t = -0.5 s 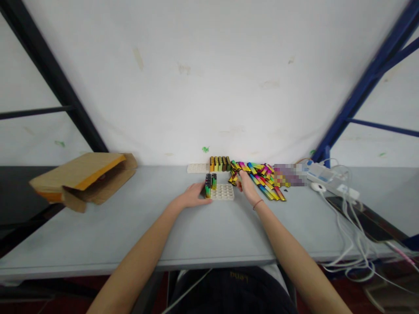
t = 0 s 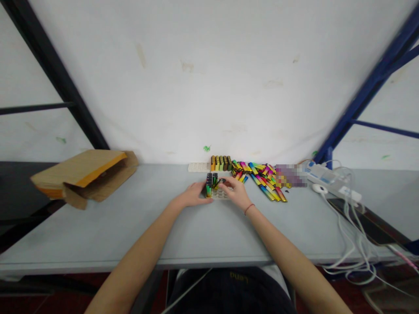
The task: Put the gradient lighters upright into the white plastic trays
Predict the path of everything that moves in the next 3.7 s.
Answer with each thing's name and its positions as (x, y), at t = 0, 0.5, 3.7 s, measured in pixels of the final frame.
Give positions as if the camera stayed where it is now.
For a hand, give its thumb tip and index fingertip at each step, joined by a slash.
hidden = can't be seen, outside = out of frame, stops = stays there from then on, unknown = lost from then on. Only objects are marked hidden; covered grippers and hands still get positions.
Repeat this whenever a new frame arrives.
right hand: (219, 185)/(217, 181) (216, 187)/(213, 181) (241, 173)/(241, 180)

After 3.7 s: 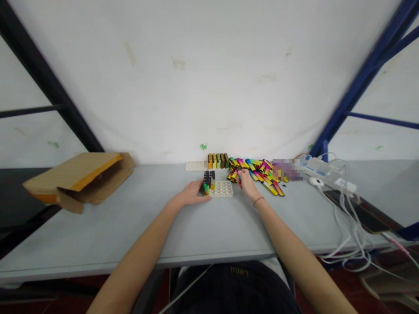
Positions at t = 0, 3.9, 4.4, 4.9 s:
blue-yellow gradient lighter: hidden hidden (241, 180) (219, 187)

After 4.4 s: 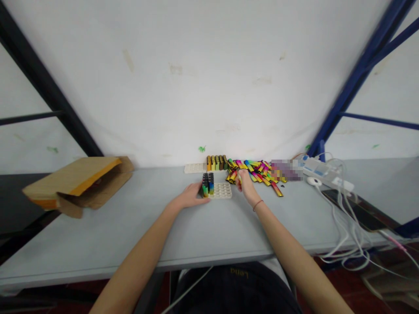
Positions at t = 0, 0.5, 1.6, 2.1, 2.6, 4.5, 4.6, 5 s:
blue-yellow gradient lighter: (240, 181) (218, 188) (212, 191) stops
pink-yellow gradient lighter: hidden hidden hidden hidden hidden hidden (237, 180) (219, 177)
right hand: (240, 169)/(237, 177) (217, 188)/(218, 187) (234, 179)/(231, 174) (268, 184)/(274, 181) (250, 179)/(252, 185) unknown

